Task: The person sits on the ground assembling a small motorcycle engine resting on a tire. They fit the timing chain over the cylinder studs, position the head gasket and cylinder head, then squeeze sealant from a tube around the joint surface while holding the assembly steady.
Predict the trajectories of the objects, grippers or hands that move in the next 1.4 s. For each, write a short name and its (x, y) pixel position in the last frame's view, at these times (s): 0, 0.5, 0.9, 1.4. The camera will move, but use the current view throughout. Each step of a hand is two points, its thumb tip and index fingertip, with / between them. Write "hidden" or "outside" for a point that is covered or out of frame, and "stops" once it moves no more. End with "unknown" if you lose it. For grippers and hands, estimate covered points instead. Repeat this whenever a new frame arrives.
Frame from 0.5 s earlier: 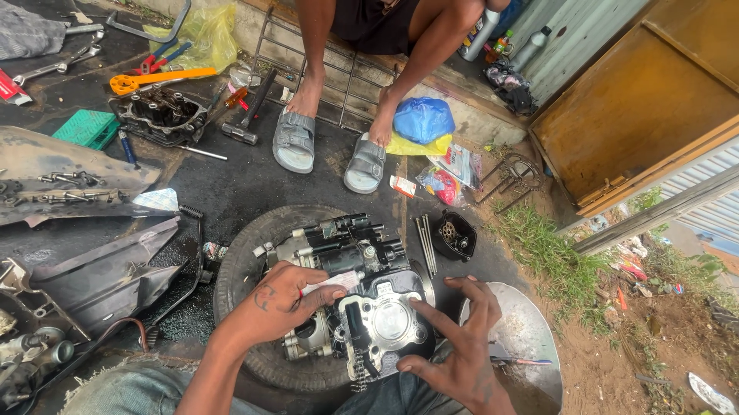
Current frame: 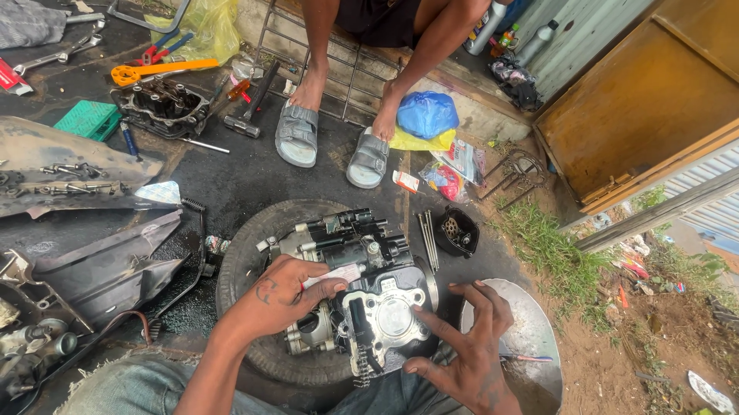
right hand: (403, 370)/(419, 313) (395, 365)/(410, 307) (417, 375)/(432, 321) (399, 366)/(414, 313)

